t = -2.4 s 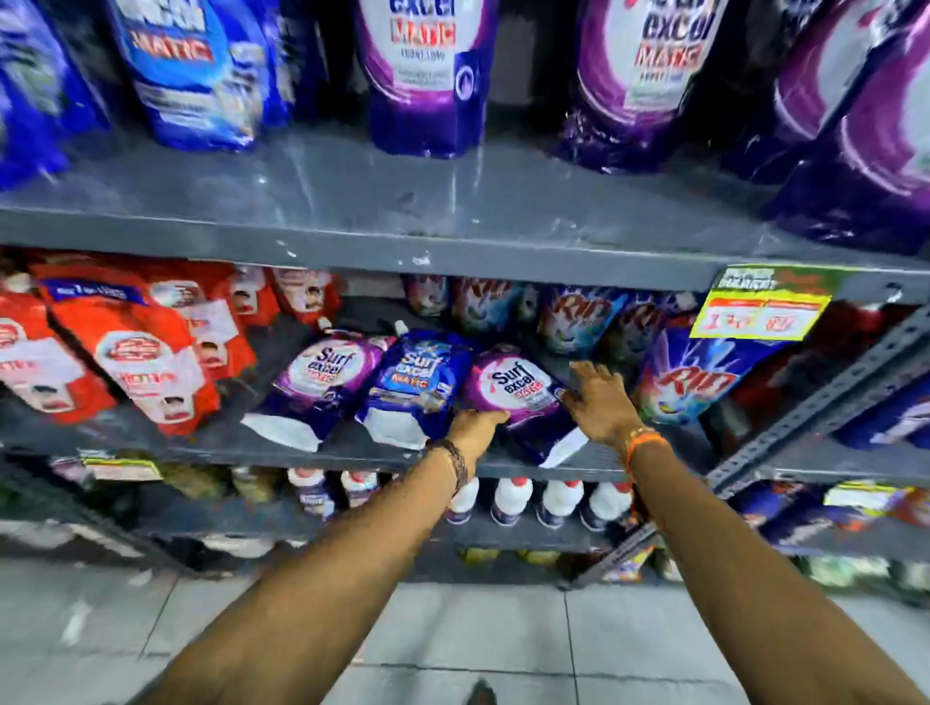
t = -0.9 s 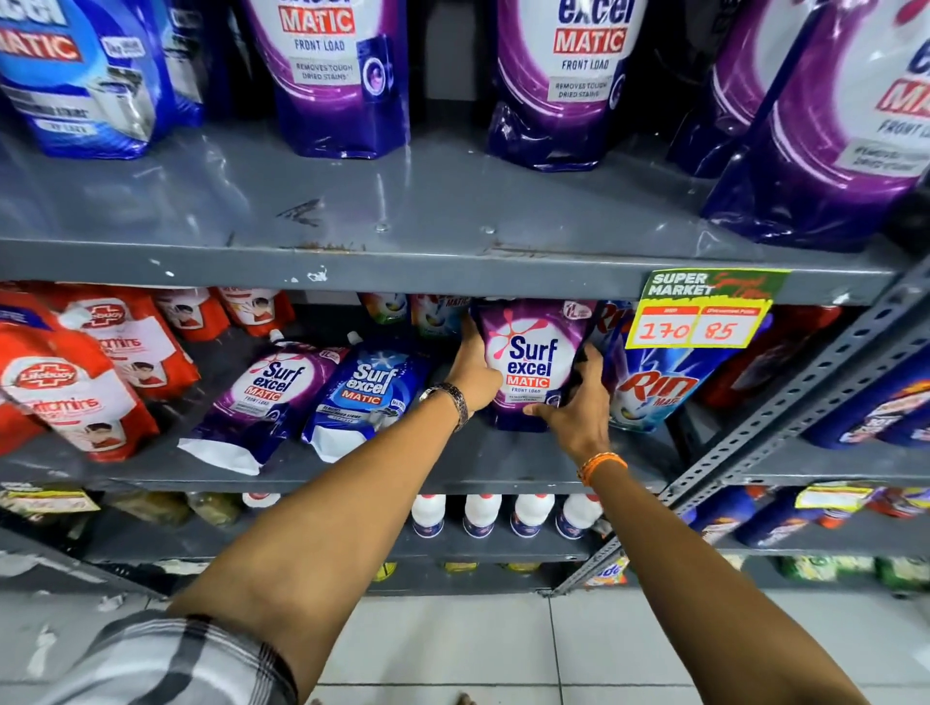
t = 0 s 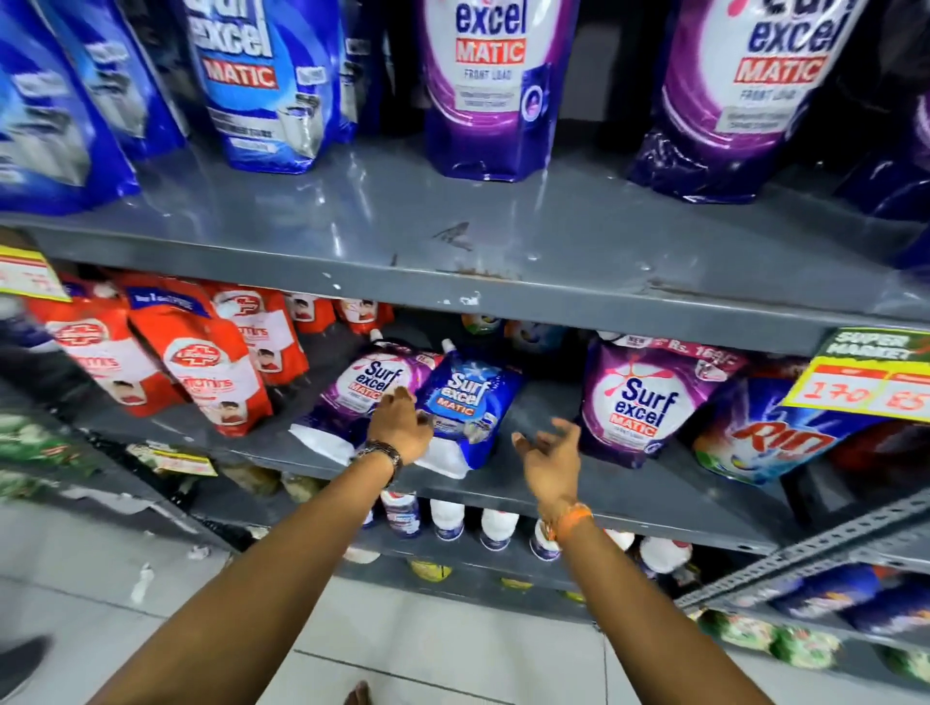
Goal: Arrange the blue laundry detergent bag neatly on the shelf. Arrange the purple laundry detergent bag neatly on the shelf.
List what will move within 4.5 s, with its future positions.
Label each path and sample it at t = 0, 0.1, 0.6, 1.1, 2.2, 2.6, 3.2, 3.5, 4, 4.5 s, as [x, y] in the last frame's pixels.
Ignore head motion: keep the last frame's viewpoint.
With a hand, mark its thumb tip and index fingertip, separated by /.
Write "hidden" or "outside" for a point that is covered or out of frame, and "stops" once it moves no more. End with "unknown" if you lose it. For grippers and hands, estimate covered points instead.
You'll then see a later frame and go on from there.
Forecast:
blue Surf Excel detergent pouch: [461, 406] [459, 406] [467, 423] [477, 378] stops
purple Surf Excel detergent pouch: [366, 390] [366, 390] [366, 390] [366, 390] [365, 396] [349, 399] [328, 360] [326, 350] [330, 330] [330, 330]
left hand: [428, 416]/[409, 405] [428, 417]/[407, 419] [447, 452]/[423, 416] [459, 434]/[441, 352] [332, 392]/[334, 382] [333, 419]/[346, 399] [319, 394]/[312, 349] [318, 392]/[302, 343] [331, 418]/[299, 380] [536, 467]/[530, 425]
right hand: [512, 441]/[543, 428] [493, 414]/[520, 410] [491, 432]/[494, 421] [513, 380]/[542, 336] [400, 419]/[421, 404] [367, 429]/[382, 414] [359, 401]/[404, 348] [370, 384]/[404, 346] [402, 447]/[416, 416] [639, 495]/[674, 473]

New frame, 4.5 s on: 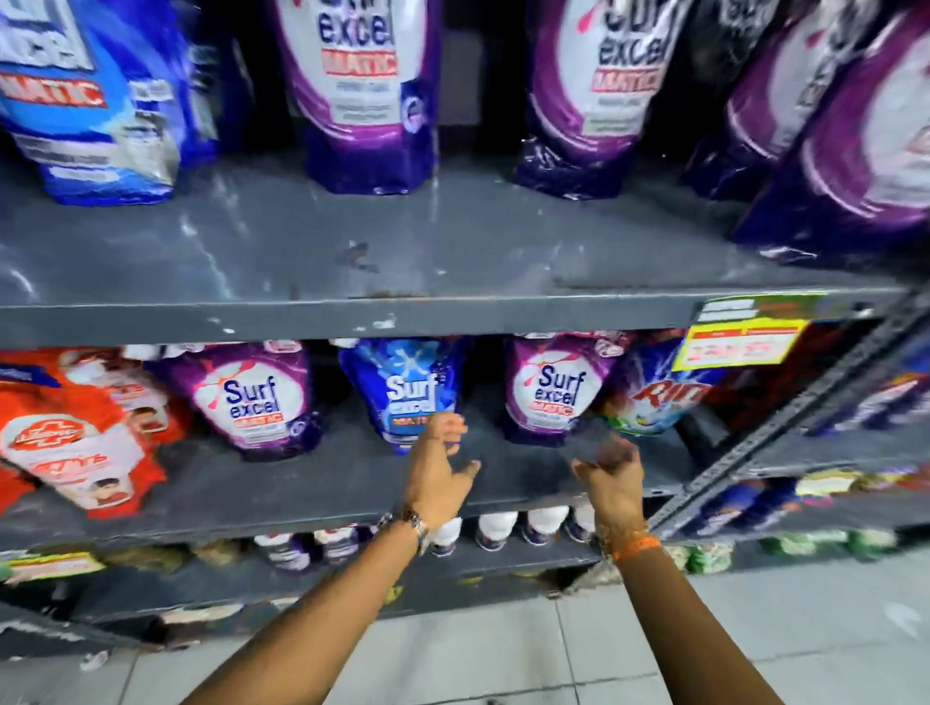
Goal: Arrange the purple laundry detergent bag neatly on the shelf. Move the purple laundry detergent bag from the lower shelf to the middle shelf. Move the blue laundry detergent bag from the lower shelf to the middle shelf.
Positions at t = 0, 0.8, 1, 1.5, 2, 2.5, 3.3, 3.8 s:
purple Surf Excel detergent pouch: [557, 385] [540, 414] [478, 432] [248, 448] [239, 441] stops
blue Surf Excel detergent pouch: [407, 390] [407, 390] [407, 390] [407, 390] [407, 390] [407, 390] [409, 440] [271, 484]
left hand: [477, 469]/[464, 429] [528, 470]/[481, 401] [463, 493]/[418, 422] [254, 508]/[193, 446] [243, 505]/[180, 444] [383, 528]/[348, 482] [420, 492]/[383, 439] [307, 570]/[245, 483]
right hand: [573, 470]/[597, 443] [554, 452]/[562, 415] [492, 475]/[503, 436] [277, 478]/[286, 432] [261, 482]/[272, 425] [445, 412]/[462, 388] [449, 416]/[449, 404] [374, 395]/[358, 391]

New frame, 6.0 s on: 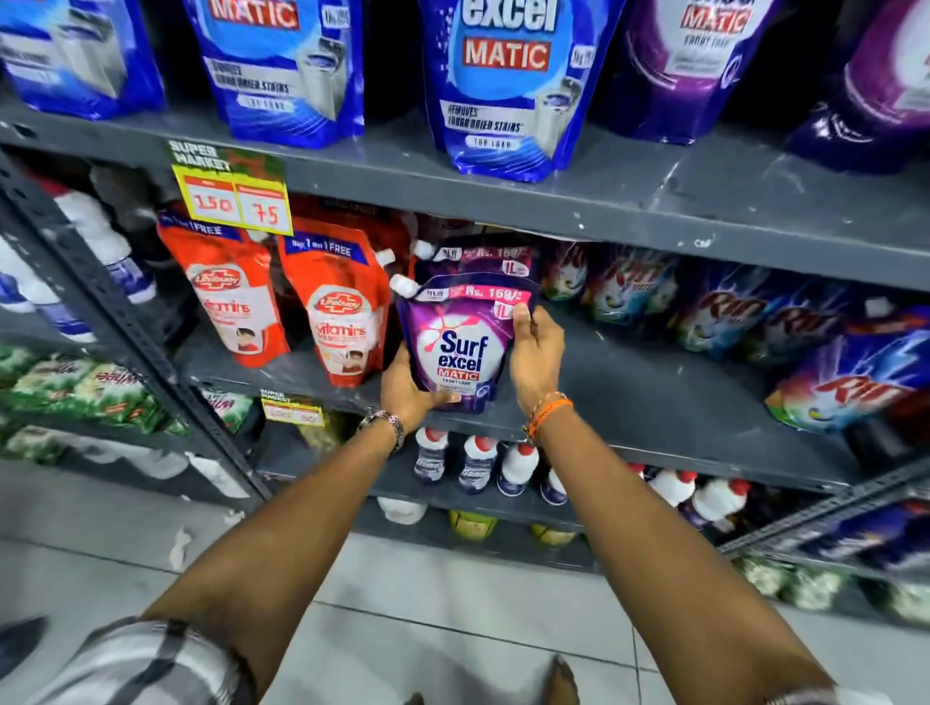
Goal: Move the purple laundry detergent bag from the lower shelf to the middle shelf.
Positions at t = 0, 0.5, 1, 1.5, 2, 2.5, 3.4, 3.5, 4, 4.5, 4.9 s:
purple Surf Excel detergent pouch: [461, 346] [474, 382] [720, 179] [790, 25] [798, 17] [788, 26] stops
purple Surf Excel detergent pouch: [477, 259] [477, 259] [477, 259] [477, 259] [477, 259] [477, 259] [482, 320] [488, 334] [758, 382] outside outside
left hand: [462, 400]/[422, 350] [476, 442]/[443, 384] [698, 302]/[649, 187] [754, 148]/[709, 52] [761, 145]/[677, 49] [530, 339]/[508, 287] [476, 374]/[442, 339] [481, 387]/[447, 348] [669, 456]/[617, 382] outside outside
right hand: [519, 309]/[517, 335] [542, 330]/[550, 378] outside/[871, 63] outside outside [875, 242]/[876, 234] [530, 300]/[529, 311] [539, 314]/[544, 323] [835, 323]/[844, 337] outside outside

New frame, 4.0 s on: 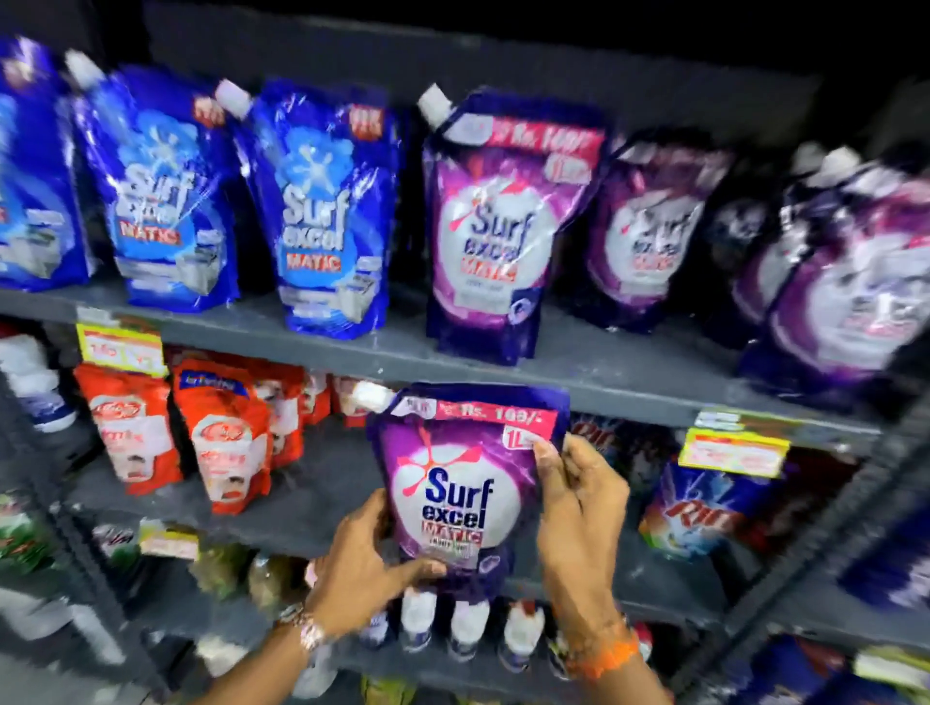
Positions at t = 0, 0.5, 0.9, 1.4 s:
purple Surf Excel detergent pouch: [461, 491] [784, 263] [738, 257] [736, 260]
left hand: [449, 569]/[418, 497] [705, 376]/[637, 321] [681, 344]/[628, 300] [678, 352]/[611, 295]
right hand: [538, 443]/[521, 454] [851, 173]/[823, 215] [797, 190]/[815, 231] [781, 223]/[784, 220]

